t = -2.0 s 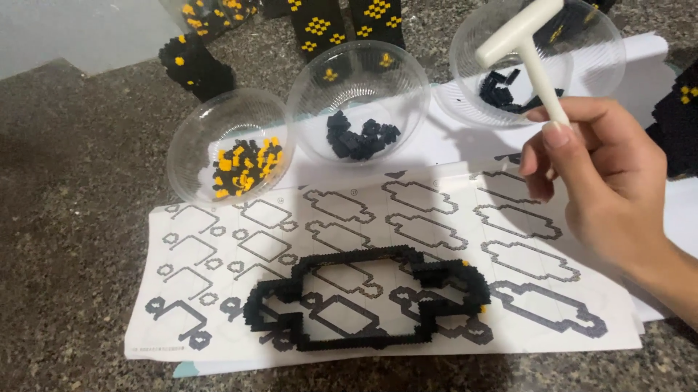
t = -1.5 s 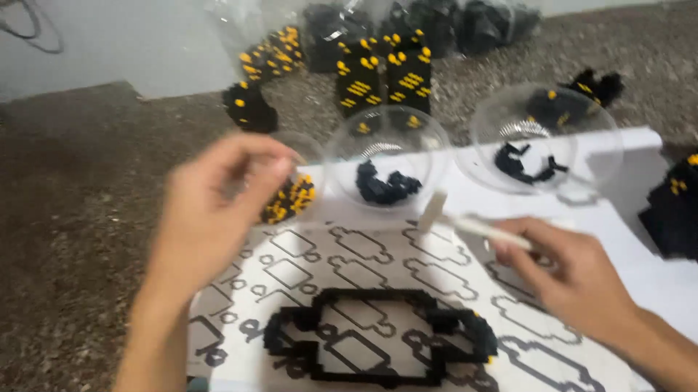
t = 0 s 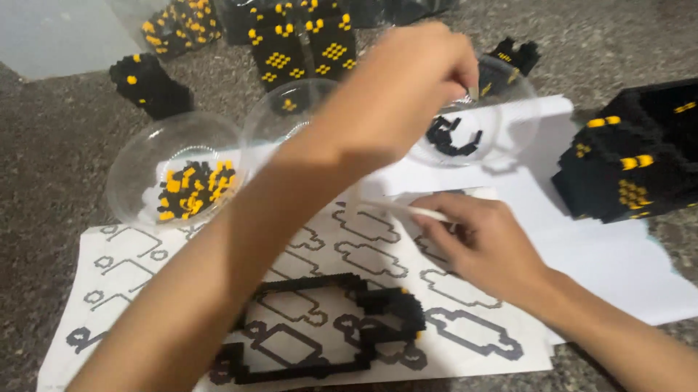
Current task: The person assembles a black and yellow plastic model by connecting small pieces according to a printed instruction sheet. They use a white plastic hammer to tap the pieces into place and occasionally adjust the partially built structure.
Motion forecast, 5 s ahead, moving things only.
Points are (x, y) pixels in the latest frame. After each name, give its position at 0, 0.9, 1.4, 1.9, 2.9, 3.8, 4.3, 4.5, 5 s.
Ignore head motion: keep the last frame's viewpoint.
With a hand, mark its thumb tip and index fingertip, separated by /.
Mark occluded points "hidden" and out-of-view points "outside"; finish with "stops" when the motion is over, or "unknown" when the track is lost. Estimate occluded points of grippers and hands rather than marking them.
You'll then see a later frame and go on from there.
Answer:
white plastic hammer: (399, 209) (371, 242) stops
small black brick: hidden hidden hidden hidden hidden (389, 260) (371, 259) (372, 259) (387, 257)
left hand: (455, 92)/(463, 95) (379, 298)/(387, 285) (369, 290)/(371, 311) (379, 295)/(376, 294) (371, 288)/(361, 298) (373, 282)/(375, 258) (363, 271)/(379, 236) (367, 274)/(376, 242) (374, 272)/(376, 251)
right hand: (422, 219)/(403, 207) (406, 304)/(408, 285) (401, 305)/(399, 279) (399, 306)/(400, 280) (400, 309)/(401, 281) (411, 252)/(394, 255) (408, 268)/(392, 241) (406, 272)/(390, 246) (402, 274)/(402, 239)

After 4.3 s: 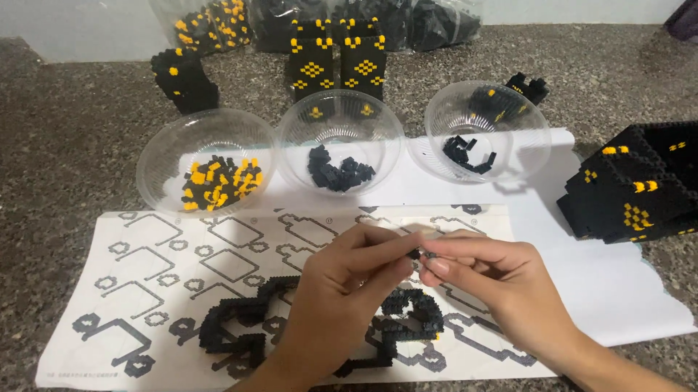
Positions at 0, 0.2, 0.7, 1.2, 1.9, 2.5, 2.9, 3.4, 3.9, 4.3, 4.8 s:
white plastic hammer: (407, 241) (407, 241) (407, 241) (407, 241) (407, 241) (407, 241) (407, 241) (407, 241) (486, 238) (521, 270) (495, 265)
small black brick: (416, 254) (416, 255) (422, 257) (423, 257) (422, 256) (422, 261) (419, 260) (377, 244) (413, 257) (445, 261) (445, 261)
thin long black brick: (430, 255) (426, 258) hidden hidden hidden hidden hidden (472, 208) hidden hidden hidden
left hand: (407, 265)/(425, 233) (411, 268)/(421, 239) (415, 268)/(417, 249) (418, 269)/(419, 250) (418, 269)/(417, 250) (418, 272)/(418, 259) (416, 268)/(418, 253) (369, 242)/(378, 231) (408, 252)/(417, 246) (437, 259)/(433, 250) (435, 259)/(426, 251)
right hand: (438, 270)/(424, 244) (436, 273)/(421, 248) (432, 275)/(432, 243) (433, 270)/(437, 241) (432, 270)/(435, 241) (430, 275)/(434, 244) (428, 274)/(431, 242) (473, 215)/(472, 198) (520, 265)/(505, 247) (564, 299)/(536, 293) (539, 291)/(512, 284)

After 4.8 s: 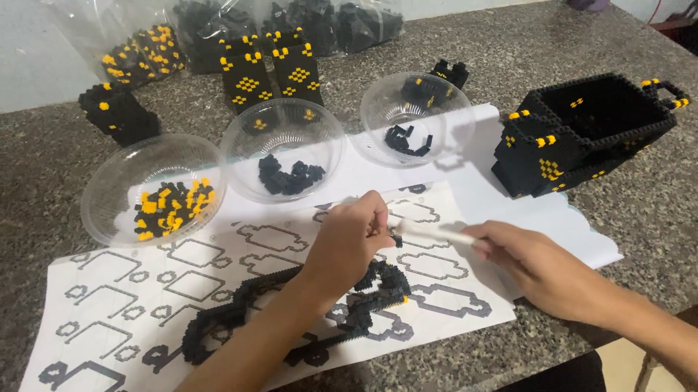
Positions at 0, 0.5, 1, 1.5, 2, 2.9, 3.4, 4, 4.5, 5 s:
white plastic hammer: (438, 234) (437, 238) (452, 225) (454, 221) (406, 192) (437, 228) (433, 229) (428, 251) (419, 236) (414, 240)
small black brick: (397, 241) (397, 243) (396, 243) (380, 227) hidden hidden hidden hidden hidden hidden
left hand: (389, 241)/(378, 235) (385, 239)/(379, 236) (385, 239)/(377, 235) (361, 208)/(380, 216) (365, 250)/(368, 244) (361, 245)/(369, 247) (362, 245)/(367, 250) (356, 246)/(369, 248) (348, 256)/(355, 262) (351, 254)/(353, 272)
right hand: (482, 251)/(461, 249) (485, 257)/(452, 234) (500, 245)/(466, 224) (497, 241)/(470, 222) (441, 214)/(415, 207) (472, 235)/(455, 247) (468, 237)/(451, 244) (464, 260)/(452, 250) (460, 248)/(448, 240) (454, 249)/(436, 247)

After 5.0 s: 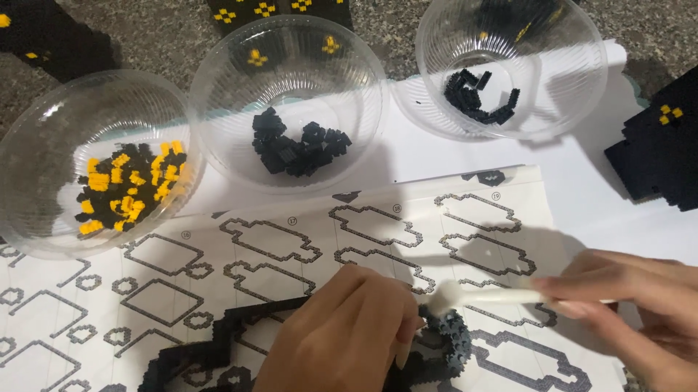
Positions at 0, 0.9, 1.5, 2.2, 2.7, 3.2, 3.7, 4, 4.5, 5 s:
white plastic hammer: (504, 296) (511, 306) (501, 311) (496, 298) (524, 291) (481, 292) (461, 239) (403, 271) stops
black ring-shaped brick model: (308, 359) (308, 359) (308, 359) (308, 359) (308, 359) (306, 362) (301, 371) outside (293, 389) (276, 382)
left hand: (395, 323)/(398, 357) (375, 317)/(392, 355) (394, 308)/(395, 351) (401, 302)/(394, 337) (383, 328)/(382, 313) (375, 329)/(376, 318) (392, 374)/(390, 332) (382, 385)/(377, 296) (381, 374)/(377, 303) (376, 365)/(378, 321)
right hand: (561, 303)/(524, 288) (579, 312)/(548, 289) (568, 321)/(530, 295) (550, 310)/(521, 292) (583, 308)/(559, 293) (536, 307)/(518, 297) (511, 257)/(492, 248) (488, 241)/(426, 254) outside/(416, 287) outside/(401, 266)

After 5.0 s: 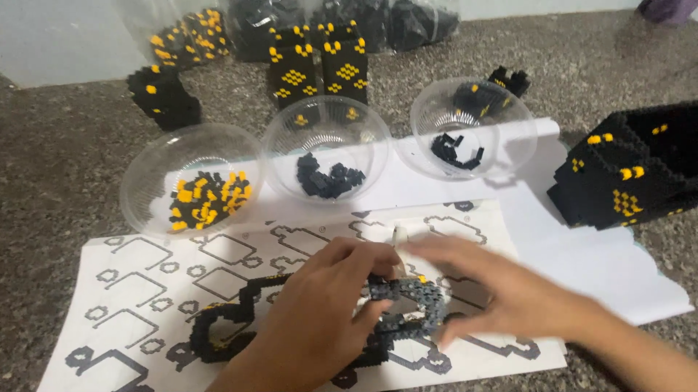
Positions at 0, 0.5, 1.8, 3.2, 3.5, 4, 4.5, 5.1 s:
white plastic hammer: (404, 244) (444, 221) (464, 201) (465, 199) (465, 199) (465, 199) (414, 257) (387, 285)
black ring-shaped brick model: (318, 321) (313, 324) (301, 322) stops
left hand: (386, 305)/(389, 272) (375, 315)/(387, 276) (378, 298)/(397, 256) (359, 275)/(368, 242) (356, 279)/(367, 248) (352, 286)/(366, 257) (346, 286)/(350, 258) (339, 284)/(344, 270)
right hand: (438, 346)/(402, 248) (458, 232)/(434, 212) (474, 206)/(454, 210) (477, 207)/(460, 217) (476, 207)/(458, 214) (479, 208)/(459, 217) (432, 266)/(410, 251) (438, 282)/(387, 280)

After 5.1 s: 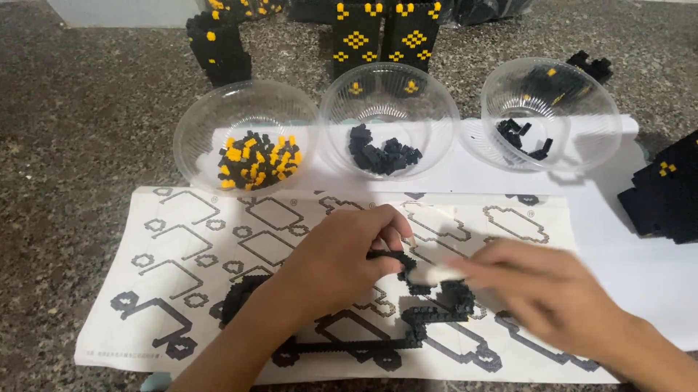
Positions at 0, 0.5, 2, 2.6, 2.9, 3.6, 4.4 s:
white plastic hammer: (452, 273) (453, 268) (562, 188) (572, 178) (592, 170) (584, 171) (586, 170)
left hand: (393, 265)/(400, 252) (396, 268)/(401, 251) (420, 278)/(434, 259) (410, 280)/(416, 268) (408, 279)/(418, 264) (420, 282)/(435, 246) (419, 280)/(429, 247)
right hand: (501, 277)/(451, 268) (491, 277)/(448, 255) (575, 197)/(553, 182) (585, 186)/(558, 179) (602, 173)/(574, 162) (592, 177)/(568, 163) (597, 177)/(572, 161)

